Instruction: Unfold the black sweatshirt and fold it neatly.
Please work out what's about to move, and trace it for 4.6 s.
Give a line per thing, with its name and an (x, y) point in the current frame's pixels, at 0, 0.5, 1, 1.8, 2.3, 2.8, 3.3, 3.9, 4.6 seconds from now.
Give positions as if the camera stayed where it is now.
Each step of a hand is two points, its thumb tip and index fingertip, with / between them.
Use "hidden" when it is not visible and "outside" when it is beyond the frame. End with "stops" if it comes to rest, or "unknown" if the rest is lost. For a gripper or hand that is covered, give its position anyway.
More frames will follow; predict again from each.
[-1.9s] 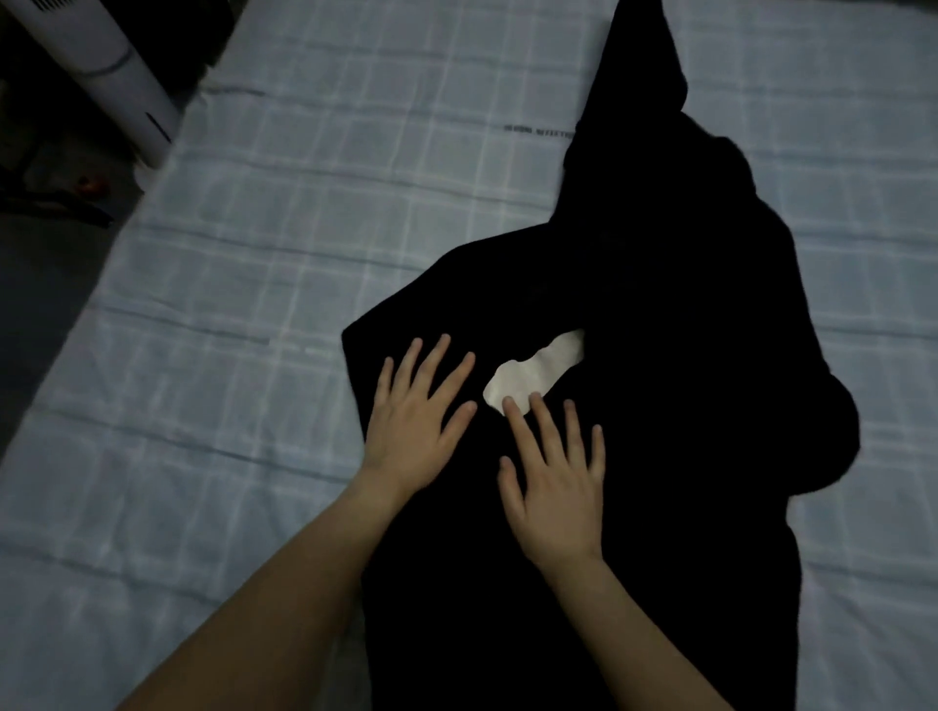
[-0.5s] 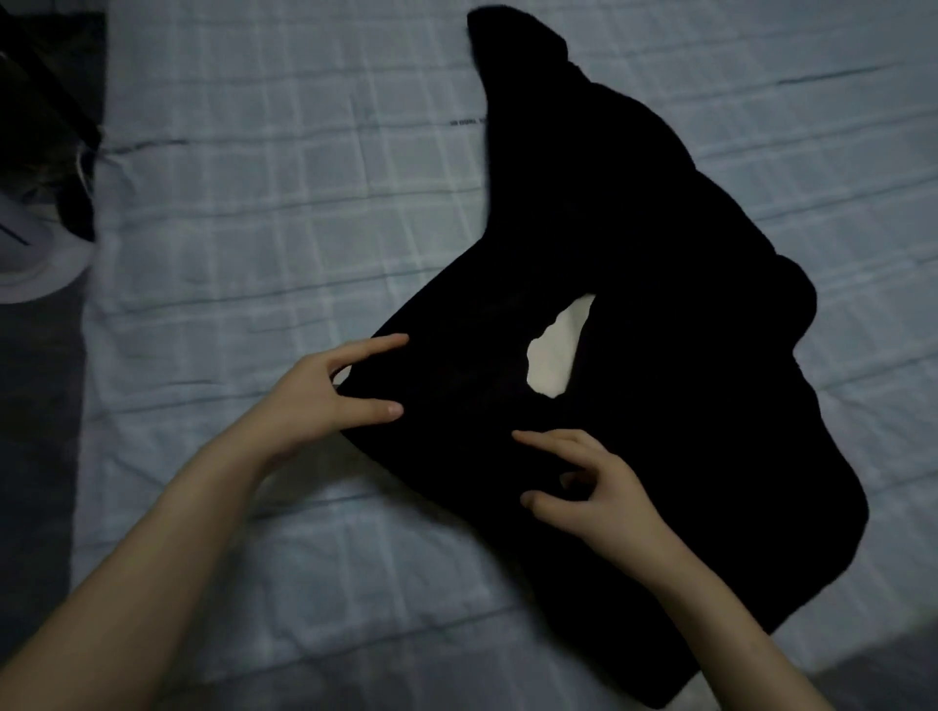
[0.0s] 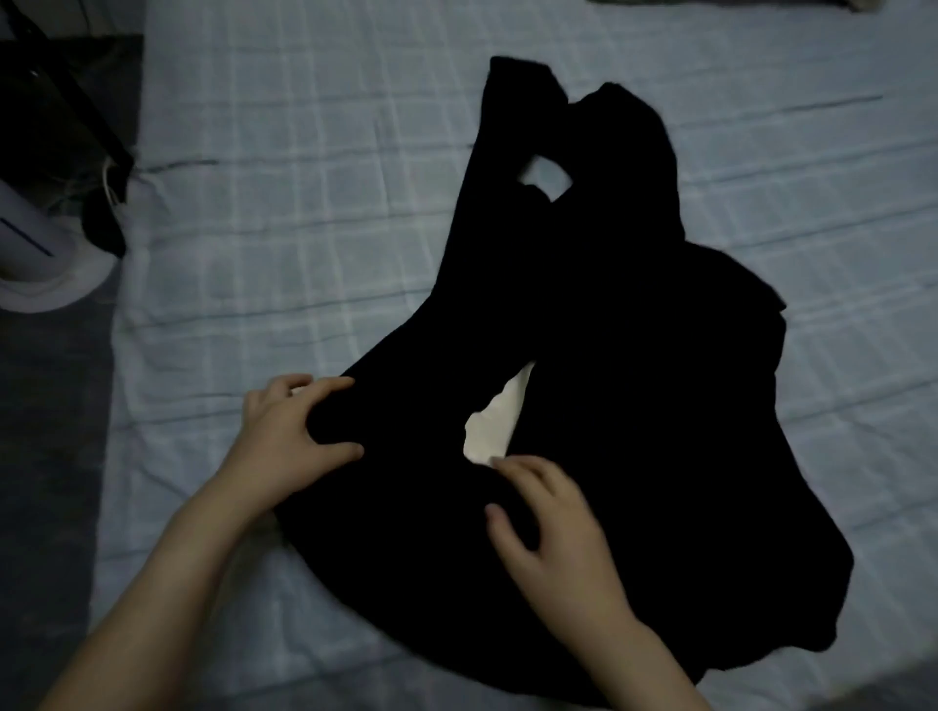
black hooded sweatshirt: (564, 418) (568, 424) (581, 412) (631, 405) (609, 388) (747, 336) (684, 371) (739, 372) outside
left hand: (361, 450)/(351, 385) (488, 390)/(477, 344) (581, 340)/(583, 321) (643, 349)/(635, 316) (698, 359)/(689, 322) outside/(930, 294) outside (844, 388)/(816, 354) outside
right hand: (486, 509)/(485, 458) (609, 428)/(628, 375) (630, 364)/(611, 337) (700, 372)/(696, 335) (751, 356)/(766, 324) outside outside outside/(935, 344) outside

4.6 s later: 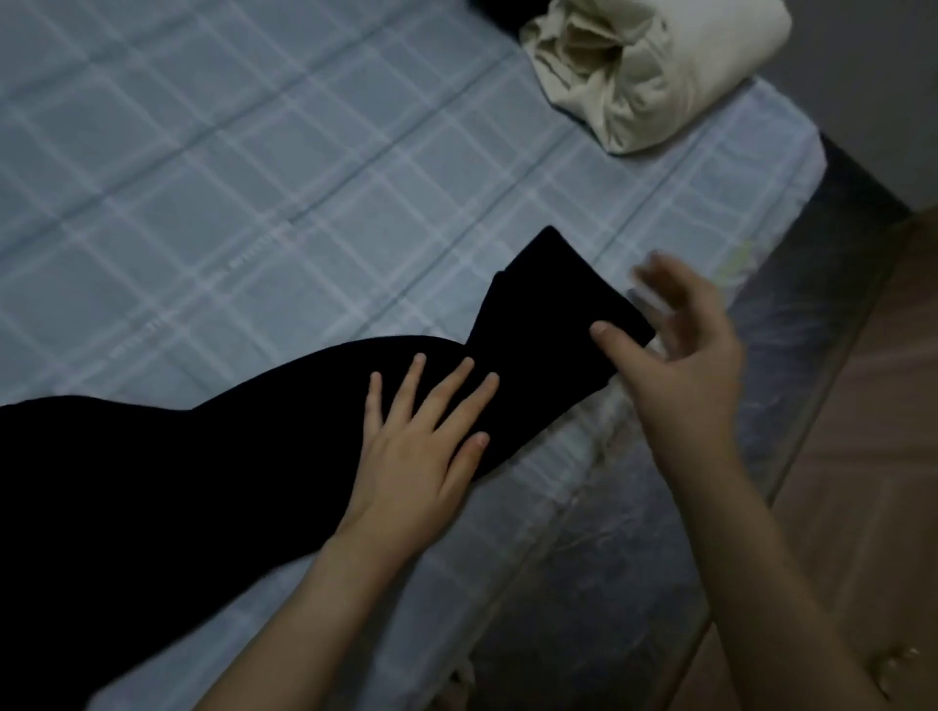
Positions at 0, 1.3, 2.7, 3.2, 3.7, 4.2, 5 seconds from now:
black hooded sweatshirt: (191, 498) outside outside outside outside outside outside
left hand: (481, 433)/(489, 378) (320, 411)/(308, 355) (309, 427)/(306, 366) outside outside outside outside
right hand: (598, 320)/(640, 266) (416, 380)/(402, 326) (448, 375)/(442, 322) (77, 542)/(98, 453) outside outside outside

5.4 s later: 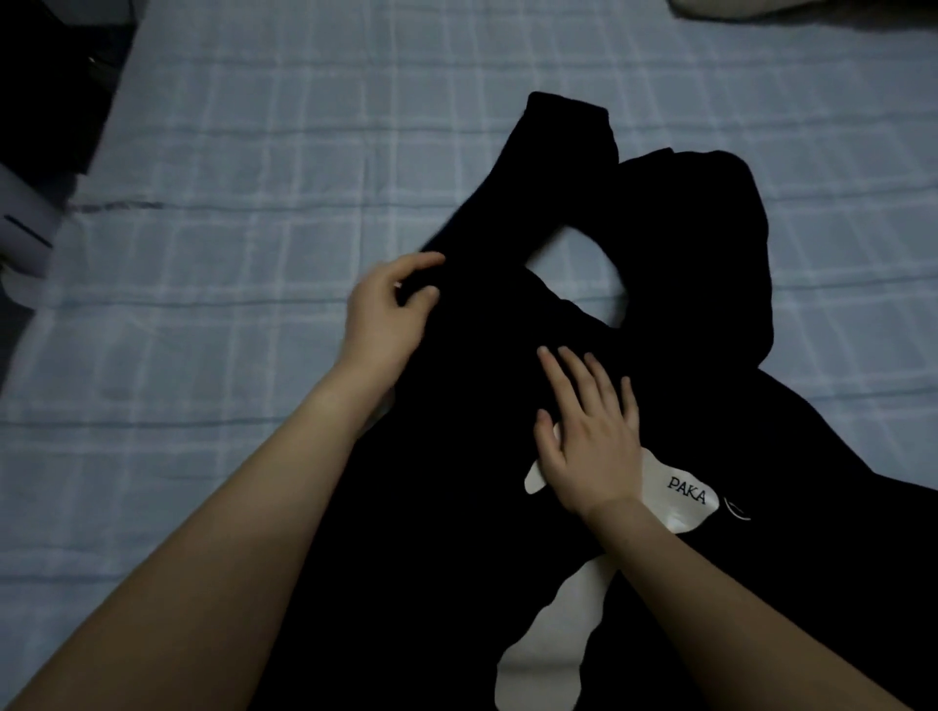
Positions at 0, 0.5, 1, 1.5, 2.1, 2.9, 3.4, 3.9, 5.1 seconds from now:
black hooded sweatshirt: (564, 528) (525, 516) (540, 504) (486, 437) (467, 440) (464, 423) (484, 432) (564, 507) (666, 519)
left hand: (427, 293)/(438, 257) (409, 282)/(386, 219) (439, 281)/(440, 257) (179, 274)/(169, 271) (205, 235)/(178, 206) (194, 272)/(186, 224) (303, 295)/(296, 248) (426, 280)/(415, 253) (587, 253)/(586, 238)
right hand: (545, 410)/(549, 349) (548, 412)/(551, 354) (487, 330)/(495, 286) (330, 323)/(331, 268) (346, 301)/(346, 265) (299, 323)/(292, 279) (322, 316)/(320, 269) (574, 425)/(577, 369) (811, 385)/(824, 363)

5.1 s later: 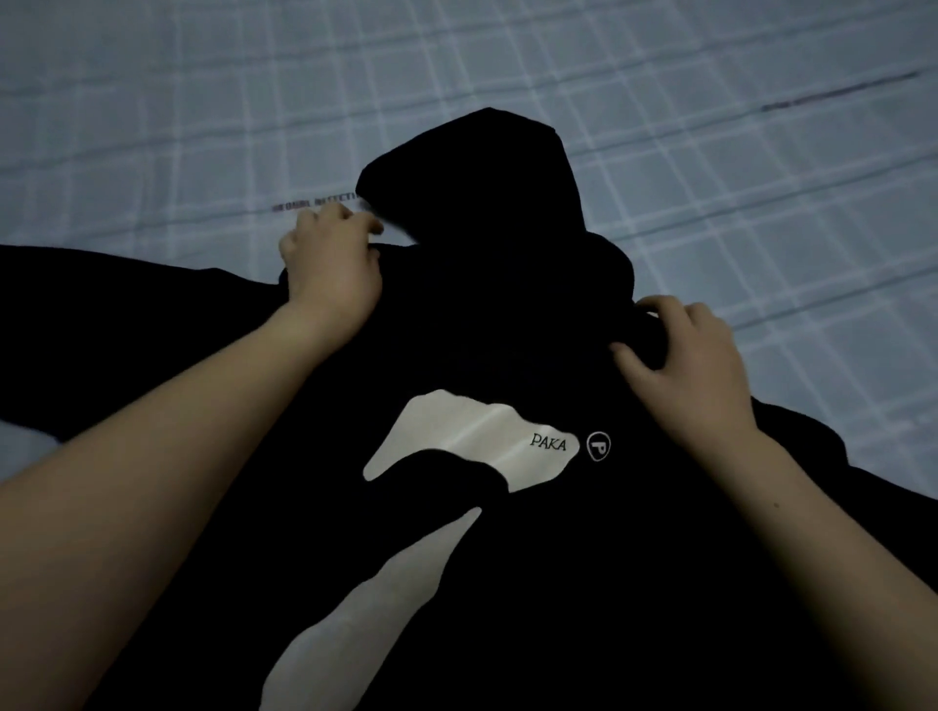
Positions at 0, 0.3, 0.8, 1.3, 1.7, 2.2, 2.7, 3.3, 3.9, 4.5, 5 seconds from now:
black hooded sweatshirt: (491, 513) (493, 480) (499, 445) (521, 647) (495, 692) (526, 536) (546, 426) (517, 450) (464, 603) (381, 685) (392, 695)
left hand: (368, 243)/(373, 226) (412, 197)/(380, 168) (463, 112)/(429, 15) (393, 325)/(369, 200) (330, 381)/(385, 359) (434, 230)/(434, 227) (456, 206)/(450, 203) (518, 421)/(513, 368) (483, 606)/(484, 521) outside/(114, 704) outside/(18, 647)
right hand: (615, 343)/(633, 316) (609, 229)/(618, 203) (602, 168)/(609, 83) (680, 376)/(735, 269) (650, 443)/(626, 396) (641, 312)/(656, 289) (640, 257)/(659, 229) (536, 456)/(548, 392) (492, 646)/(497, 553) outside outside

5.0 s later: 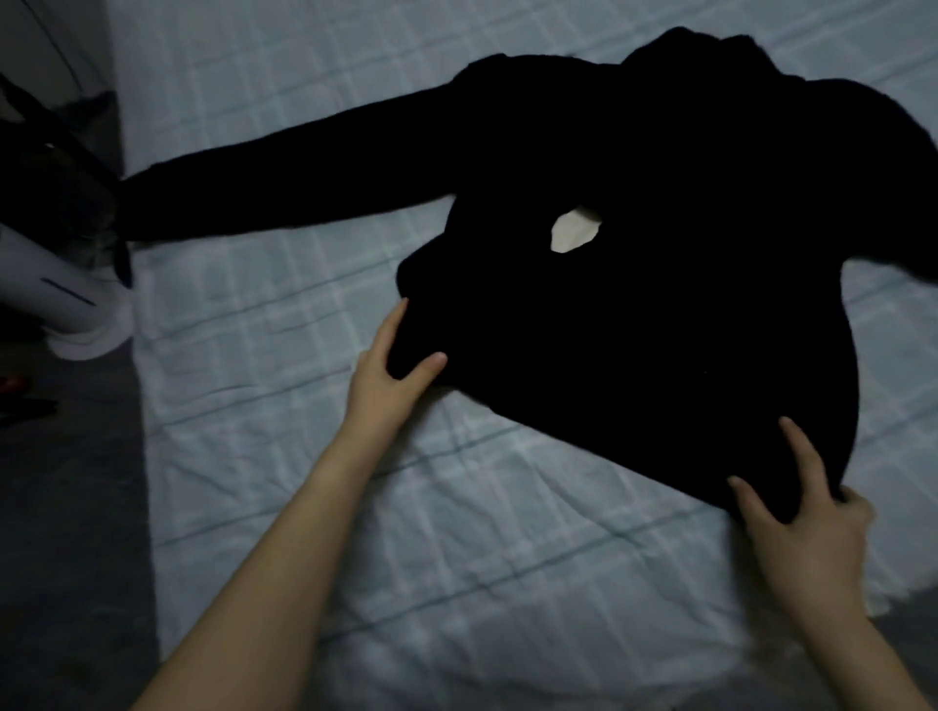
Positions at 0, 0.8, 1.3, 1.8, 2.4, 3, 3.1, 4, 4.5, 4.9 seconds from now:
black hooded sweatshirt: (638, 264) (666, 306) (664, 315) (640, 308) (644, 294) (887, 186) (892, 196) (854, 191) (699, 252) (632, 267)
left hand: (441, 352)/(409, 299) (419, 435)/(398, 394) (418, 451)/(395, 419) (620, 402)/(608, 350) (610, 403)/(596, 365) outside outside (915, 206)/(896, 171) (666, 205)/(647, 174) (527, 268)/(512, 241)
right hand: (732, 481)/(784, 423) (807, 545)/(832, 487) (838, 568)/(860, 525) (747, 425)/(761, 378) (739, 432)/(751, 380) outside outside outside (805, 176)/(850, 101) (613, 236)/(635, 177)

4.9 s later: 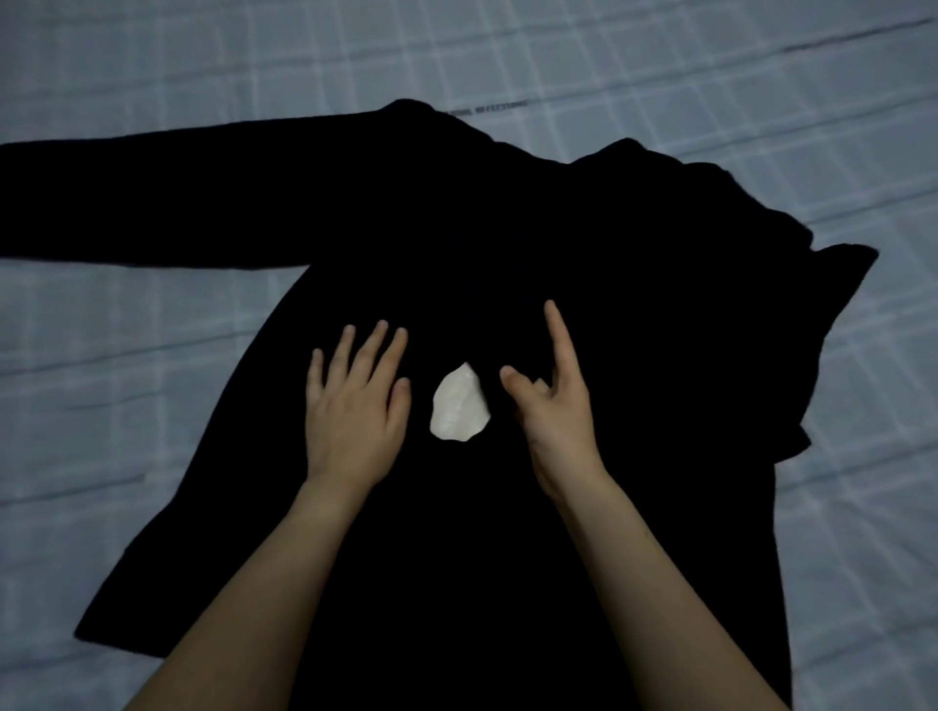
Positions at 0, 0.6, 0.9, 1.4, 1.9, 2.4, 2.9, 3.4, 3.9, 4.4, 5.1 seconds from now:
black hooded sweatshirt: (520, 410) (506, 422) (504, 422) (507, 395) (482, 351) (305, 243) (268, 214) (329, 276) (519, 385) (540, 405) (532, 409)
left hand: (402, 379)/(397, 334) (252, 311)/(242, 253) (379, 353)/(379, 301) (379, 365)/(375, 318) (330, 356)/(338, 315) (53, 264)/(17, 225) (15, 223)/outside (68, 210)/outside (516, 284)/(523, 149) (555, 464)/(601, 483) (527, 363)/(535, 300)
right hand: (501, 371)/(542, 299) (460, 411)/(371, 372) (431, 322)/(426, 269) (420, 342)/(421, 289) (422, 343)/(422, 290) (184, 229)/(187, 181) (198, 241)/(200, 208) (137, 142)/(127, 78) (542, 202)/(563, 102) (776, 283)/(766, 222) (639, 345)/(653, 296)

